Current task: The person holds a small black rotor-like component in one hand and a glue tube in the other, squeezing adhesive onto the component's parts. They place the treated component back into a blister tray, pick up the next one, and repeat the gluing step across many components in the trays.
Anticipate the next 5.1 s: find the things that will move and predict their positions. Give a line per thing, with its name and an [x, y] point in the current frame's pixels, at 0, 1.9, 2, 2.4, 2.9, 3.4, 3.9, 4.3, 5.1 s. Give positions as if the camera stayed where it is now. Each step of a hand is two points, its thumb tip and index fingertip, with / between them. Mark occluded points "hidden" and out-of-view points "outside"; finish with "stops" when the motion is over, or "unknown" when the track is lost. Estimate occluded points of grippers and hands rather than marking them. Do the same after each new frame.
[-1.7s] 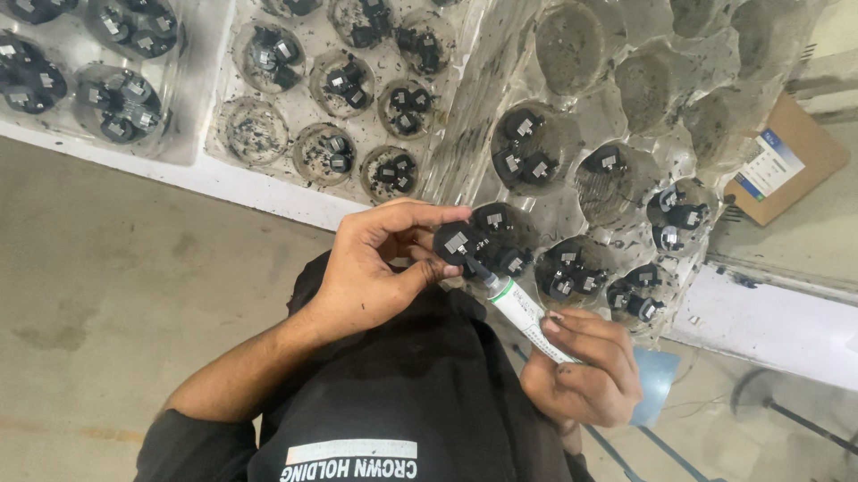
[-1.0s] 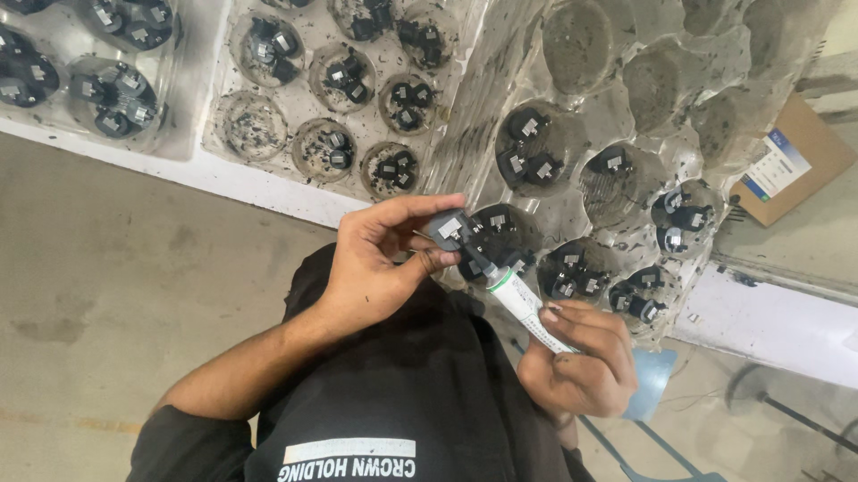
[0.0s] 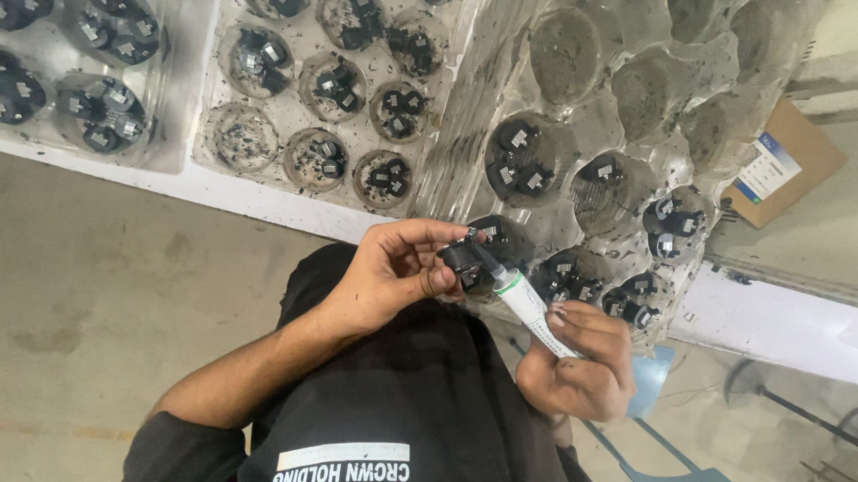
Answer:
white glue tube: [527, 308] [719, 361] [721, 352] [702, 334] [697, 341] [619, 344] [605, 339] stops
small black rotor component: [461, 256] [605, 222] stops
small black rotor component: [328, 149] [328, 149] [328, 149] [320, 148] [332, 141] [543, 288] [555, 287] [547, 283] [538, 276]
right hand: [547, 310]/[567, 356] [718, 370]/[733, 413] [719, 362]/[735, 405] [700, 343]/[723, 387] [701, 353]/[717, 384] [625, 347]/[665, 390] [623, 342]/[646, 393] [626, 349]/[642, 396] [622, 349]/[644, 400]

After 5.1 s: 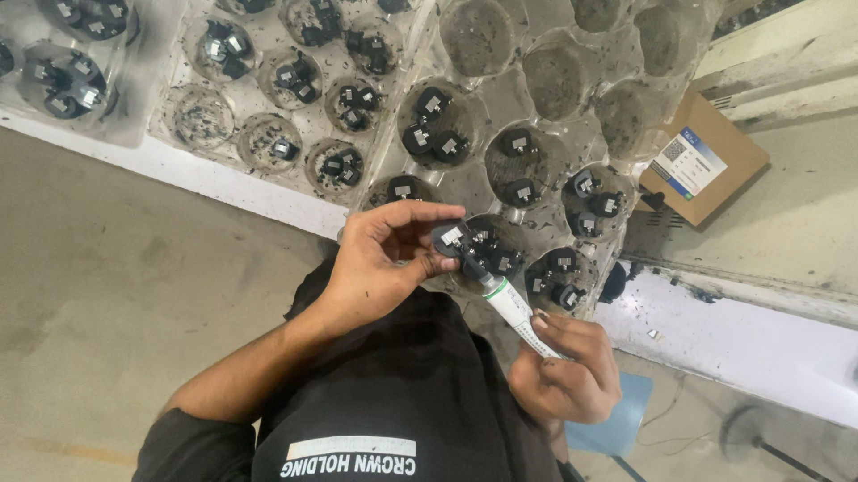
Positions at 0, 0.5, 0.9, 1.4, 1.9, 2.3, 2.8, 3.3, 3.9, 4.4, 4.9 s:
white glue tube: [513, 311] [531, 313] [527, 308] [528, 308] [649, 331] [642, 332] [646, 332] [634, 327] [569, 295] [478, 256] [432, 269]
small black rotor component: [450, 238] [470, 258] [469, 259] [470, 262] [496, 170] [493, 170] [497, 173] stops
small black rotor component: [284, 150] [284, 150] [284, 150] [284, 150] [284, 150] [284, 150] [284, 150] [284, 150] [280, 141] [291, 133] [352, 177]
left hand: [447, 262]/[461, 216] [458, 272]/[473, 234] [455, 272]/[473, 241] [455, 268]/[481, 244] [492, 191]/[497, 150] [486, 190]/[465, 163] [480, 191]/[466, 167] [394, 67]/[378, 29] [305, 157]/[277, 146] [300, 156]/[274, 118] [362, 202]/[364, 146]
right hand: [537, 320]/[552, 367] [544, 317]/[561, 368] [545, 311]/[560, 365] [550, 317]/[569, 361] [643, 334]/[659, 385] [638, 341]/[655, 386] [640, 340]/[658, 382] [627, 333]/[636, 380] [562, 299]/[577, 347] [465, 273]/[517, 296] [439, 273]/[472, 317]

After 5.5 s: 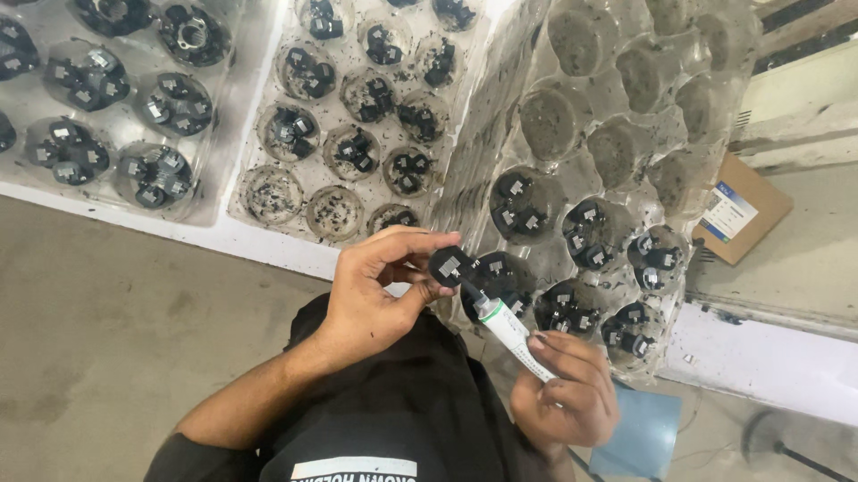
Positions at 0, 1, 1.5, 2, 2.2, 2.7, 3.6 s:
white glue tube: [512, 336] [512, 337] [536, 335] [533, 331] [531, 328] [537, 323] [604, 353]
small black rotor component: [449, 265] [449, 266] [467, 282] [472, 286] [472, 284] [476, 273] [540, 112]
left hand: [437, 282]/[456, 238] [445, 293]/[461, 245] [458, 301]/[469, 263] [460, 299]/[479, 271] [460, 296]/[482, 271] [464, 279]/[480, 250] [457, 124]/[460, 110]
right hand: [541, 339]/[553, 385] [536, 338]/[554, 382] [548, 335]/[572, 379] [552, 327]/[571, 372] [555, 332]/[570, 372] [552, 328]/[581, 373] [597, 356]/[620, 407]

